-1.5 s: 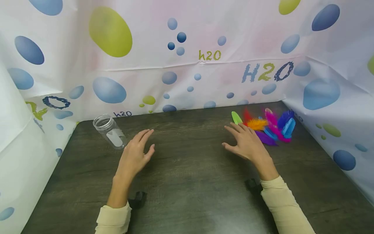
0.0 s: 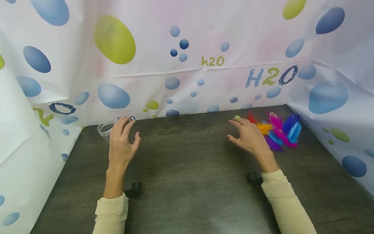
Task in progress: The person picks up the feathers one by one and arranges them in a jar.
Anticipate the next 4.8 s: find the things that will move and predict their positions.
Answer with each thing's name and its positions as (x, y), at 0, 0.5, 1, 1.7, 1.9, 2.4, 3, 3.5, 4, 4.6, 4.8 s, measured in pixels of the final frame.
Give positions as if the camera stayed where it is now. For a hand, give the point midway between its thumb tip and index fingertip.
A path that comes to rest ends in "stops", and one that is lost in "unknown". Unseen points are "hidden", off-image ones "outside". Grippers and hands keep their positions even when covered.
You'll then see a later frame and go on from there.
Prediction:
clear jar: (108, 132) (108, 132) (114, 140) (117, 139) (119, 141) (121, 137) (124, 139) (127, 140) (131, 143) (136, 141) (139, 142)
left hand: (134, 126) (114, 123) (108, 125) (110, 126) (111, 126) (116, 125) (120, 127) (125, 129) (129, 129) (135, 129) (137, 129)
right hand: (230, 130) (231, 129) (232, 129) (236, 130) (239, 130) (243, 129) (248, 129) (254, 127) stops

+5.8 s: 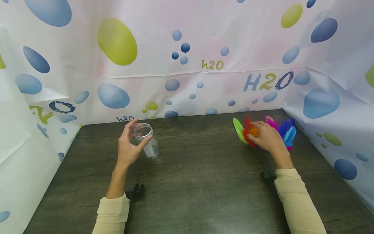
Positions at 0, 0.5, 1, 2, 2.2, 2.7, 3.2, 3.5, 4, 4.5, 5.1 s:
clear jar: (147, 141) (152, 142) (156, 141) (164, 144) (165, 145) (169, 145) (173, 146) (176, 147) (179, 147) (183, 148) (186, 149)
left hand: (143, 128) (149, 129) (154, 128) (162, 132) (164, 132) (169, 133) (173, 134) (176, 135) (180, 135) (184, 137) (189, 138)
right hand: (249, 130) (250, 128) (246, 125) (239, 124) (238, 124) (237, 123) (236, 123) (235, 123) (235, 123) (235, 123) (233, 121)

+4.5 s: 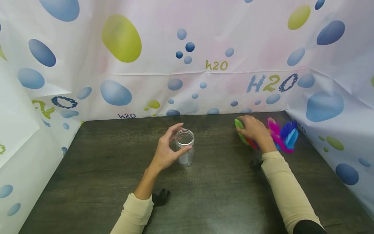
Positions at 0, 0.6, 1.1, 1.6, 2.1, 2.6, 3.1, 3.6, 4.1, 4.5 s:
clear jar: (185, 148) (188, 148) (191, 150) (192, 148) (192, 148) (192, 148) stops
left hand: (187, 136) (191, 137) (193, 139) (194, 137) (195, 137) (197, 137) stops

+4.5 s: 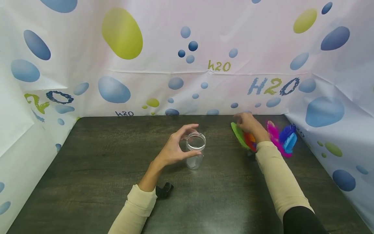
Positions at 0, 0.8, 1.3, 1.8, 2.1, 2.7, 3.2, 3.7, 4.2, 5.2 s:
green feather: (239, 135) (239, 137) (239, 134) (239, 129) (237, 128) (236, 125) (235, 119) (234, 120) (235, 118) (229, 116)
red feather: (248, 140) (248, 140) (248, 140) (248, 140) (248, 140) (244, 136) (235, 135) (228, 135) (223, 139) (223, 139)
orange feather: (253, 138) (253, 138) (253, 138) (253, 138) (253, 138) (251, 133) (244, 133) (242, 133) (238, 135) (238, 135)
right hand: (236, 122) (233, 123) (234, 119) (234, 112) (232, 110) (233, 108) (234, 103) (236, 101) (240, 97) (238, 91)

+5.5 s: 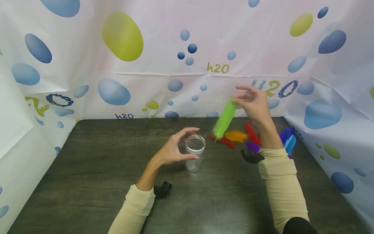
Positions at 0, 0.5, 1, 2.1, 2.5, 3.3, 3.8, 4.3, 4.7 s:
green feather: (225, 119) (221, 120) (220, 117) (209, 116) (204, 124) (197, 141) (195, 145) stops
right hand: (234, 93) (229, 92) (228, 88) (218, 87) (211, 95) (200, 117) (196, 123) (198, 117) (209, 110)

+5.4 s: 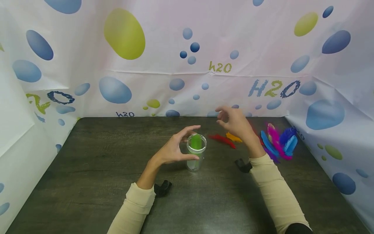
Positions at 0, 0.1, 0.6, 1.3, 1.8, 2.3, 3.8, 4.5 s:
red feather: (223, 140) (223, 140) (223, 140) (223, 140) (221, 139) (221, 139) (213, 129) (212, 127)
right hand: (216, 116) (215, 119) (214, 127) (211, 133) (212, 134) (212, 132) (215, 121) (219, 115)

